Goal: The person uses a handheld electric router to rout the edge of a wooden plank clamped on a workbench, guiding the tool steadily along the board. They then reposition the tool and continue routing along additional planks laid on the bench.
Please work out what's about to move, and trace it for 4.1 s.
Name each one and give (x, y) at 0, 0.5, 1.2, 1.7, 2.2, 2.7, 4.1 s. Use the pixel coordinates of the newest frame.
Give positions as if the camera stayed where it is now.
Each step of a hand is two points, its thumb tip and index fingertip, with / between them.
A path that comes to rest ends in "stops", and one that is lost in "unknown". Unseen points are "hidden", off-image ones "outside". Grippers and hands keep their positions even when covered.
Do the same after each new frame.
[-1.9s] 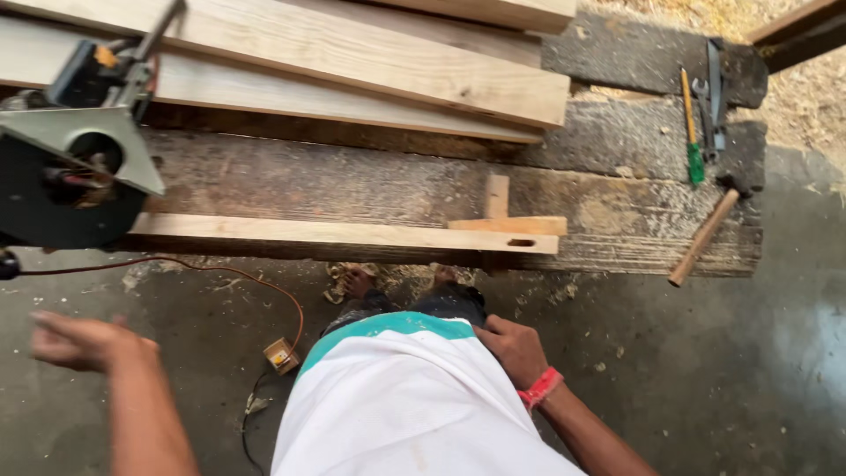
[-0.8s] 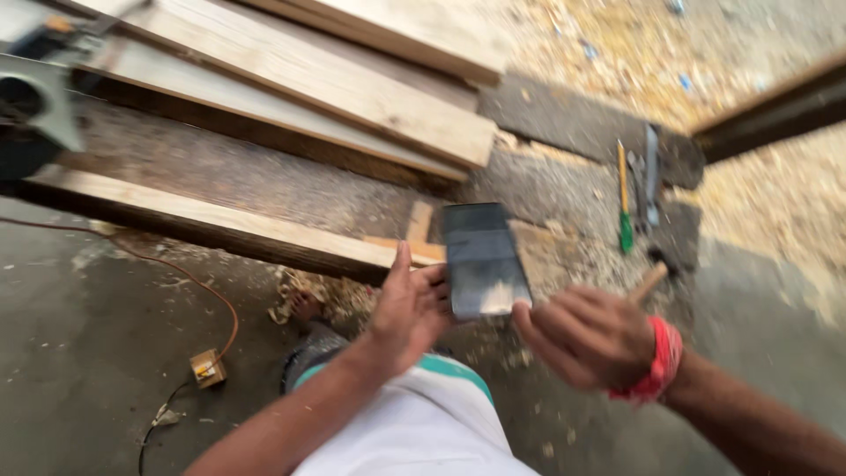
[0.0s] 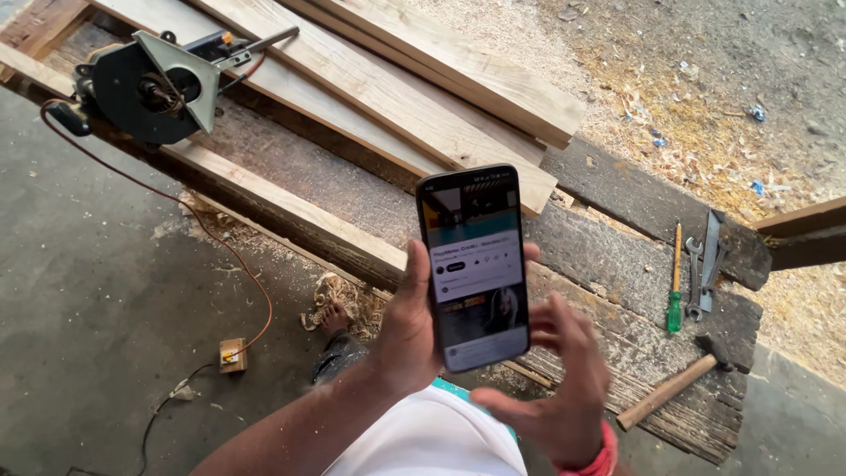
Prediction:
black smartphone: (473, 268) (456, 304) (358, 339) (297, 381) (231, 381) (217, 383) hidden
yellow and black electric router: (152, 85) hidden hidden hidden hidden hidden (98, 60)
left hand: (409, 238)/(504, 224) (394, 315)/(396, 318) (318, 415)/(320, 424) (263, 402)/(254, 404) (247, 385)/(240, 390) (239, 386)/(233, 390) (57, 105)/(106, 129)
right hand: (468, 391)/(552, 297) (480, 369)/(475, 332) (384, 368)/(390, 367) (328, 417)/(353, 376) (221, 427)/(299, 398) (181, 441)/(271, 386) (273, 65)/(271, 56)

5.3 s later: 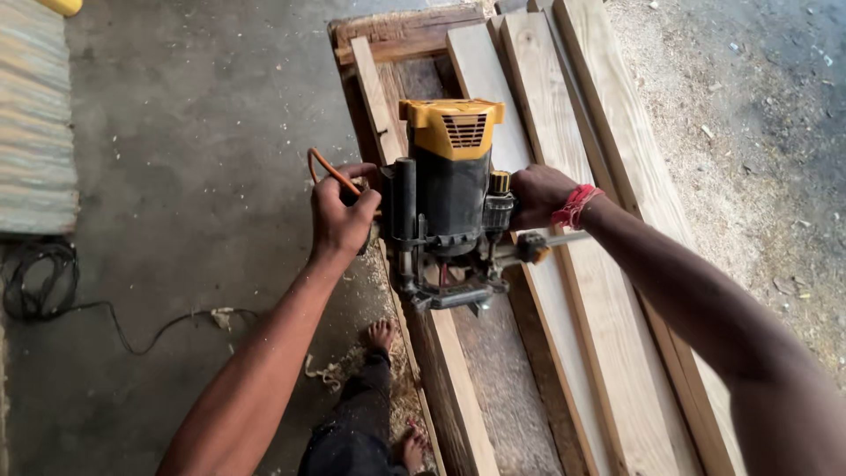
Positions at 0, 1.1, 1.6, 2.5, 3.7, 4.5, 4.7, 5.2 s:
yellow and black electric router: (449, 198) (442, 248) (440, 241) (442, 246) (444, 247) (435, 234) (431, 233) (439, 236)
left hand: (371, 193)/(371, 173) (361, 258)/(352, 255) (358, 260)/(353, 268) (357, 268)/(347, 283) (358, 266)/(353, 275) (352, 251)/(339, 267) stops
right hand: (503, 225)/(521, 208) (503, 265)/(497, 218) (514, 250)/(506, 220) (513, 257)/(511, 238) (511, 255)/(512, 233) (502, 250)/(506, 226) (506, 244)/(507, 221) (503, 252)/(510, 228)

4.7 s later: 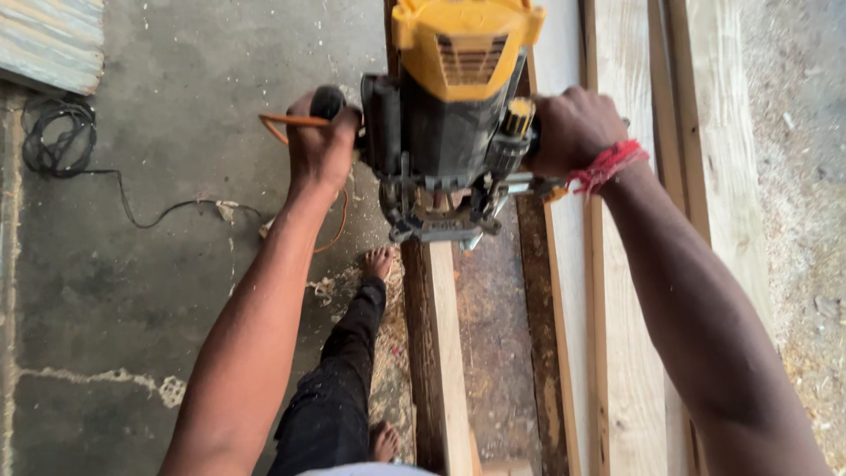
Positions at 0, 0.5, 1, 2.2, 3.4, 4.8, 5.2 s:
right hand: (531, 150)/(539, 124) (525, 156)/(541, 129) (523, 153)/(534, 128) (531, 150)/(538, 122) (527, 148)/(538, 123) (514, 155)/(527, 125) (521, 152)/(530, 127)

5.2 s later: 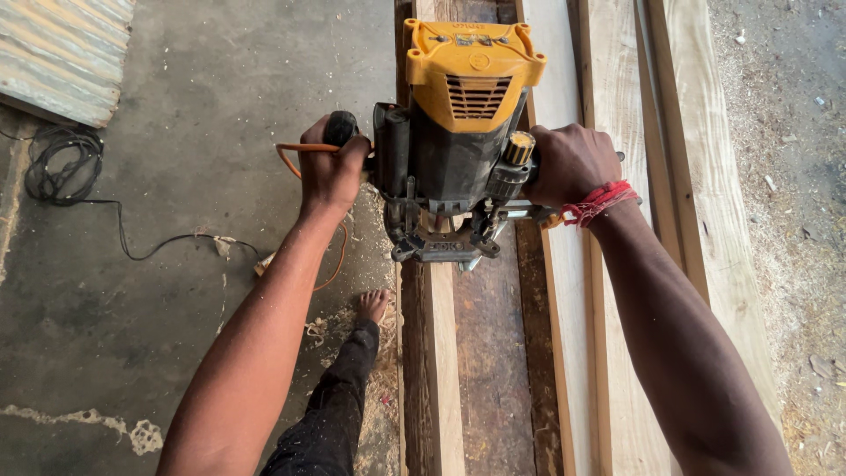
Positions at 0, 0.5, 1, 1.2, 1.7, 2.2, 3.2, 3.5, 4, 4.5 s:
yellow and black electric router: (457, 141) (461, 141) (458, 142) (459, 141) (459, 144) (462, 148) (461, 197) (461, 207) (461, 208) (460, 197)
left hand: (357, 140)/(353, 150) (358, 139)/(348, 153) (357, 139)/(353, 151) (358, 139)/(351, 150) (358, 140)/(353, 151) (365, 141)/(356, 158) (361, 187)/(344, 200) (362, 195)/(345, 208) (359, 200)/(343, 209) (356, 192)/(343, 198)
right hand: (526, 181)/(534, 157) (520, 186)/(534, 160) (524, 182)/(536, 158) (525, 184)/(533, 157) (529, 182)/(541, 160) (512, 201)/(542, 183) (525, 229)/(532, 207) (526, 236)/(533, 212) (529, 233)/(536, 209) (522, 221)/(534, 203)

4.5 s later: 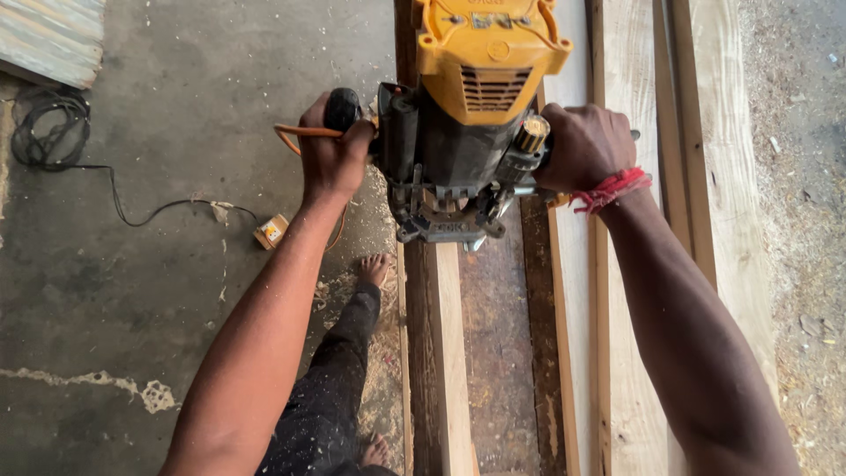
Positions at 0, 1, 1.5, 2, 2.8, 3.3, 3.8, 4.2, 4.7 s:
yellow and black electric router: (471, 127) (467, 117) (463, 113) stops
left hand: (363, 120)/(349, 128) (358, 109)/(347, 117) (357, 105)/(346, 110) (358, 101)/(347, 108) (358, 99)/(347, 103) stops
right hand: (534, 155)/(546, 136) (535, 146)/(545, 120) (538, 142)/(550, 115) (533, 135)/(549, 110) (537, 135)/(551, 110) (531, 131)/(547, 105) (531, 130)/(549, 103) (530, 129)/(551, 103) (541, 128)/(554, 104)

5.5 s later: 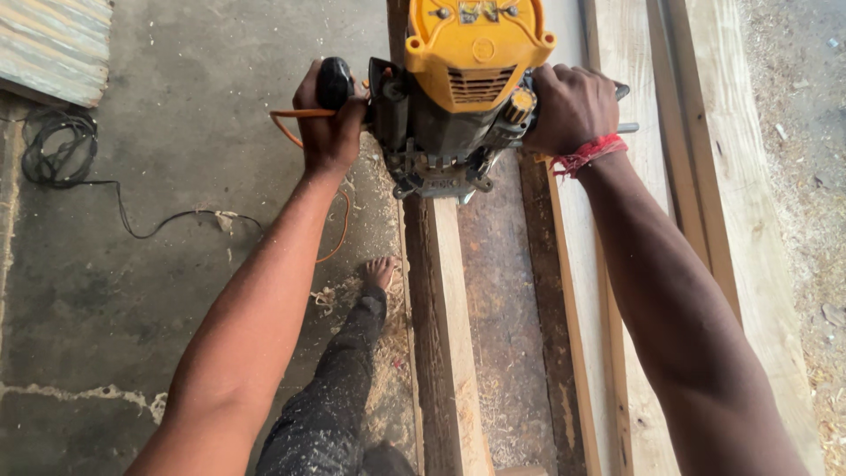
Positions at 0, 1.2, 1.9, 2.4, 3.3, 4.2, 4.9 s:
yellow and black electric router: (457, 103) (459, 72) (466, 95) (468, 101) (469, 108) stops
left hand: (355, 100)/(345, 83) (356, 76)/(345, 97) (359, 94)/(342, 110) (361, 95)/(344, 112) stops
right hand: (510, 114)/(536, 83) (532, 117)/(549, 108) (532, 137)/(543, 109) (538, 137)/(542, 109) (538, 137)/(543, 110) stops

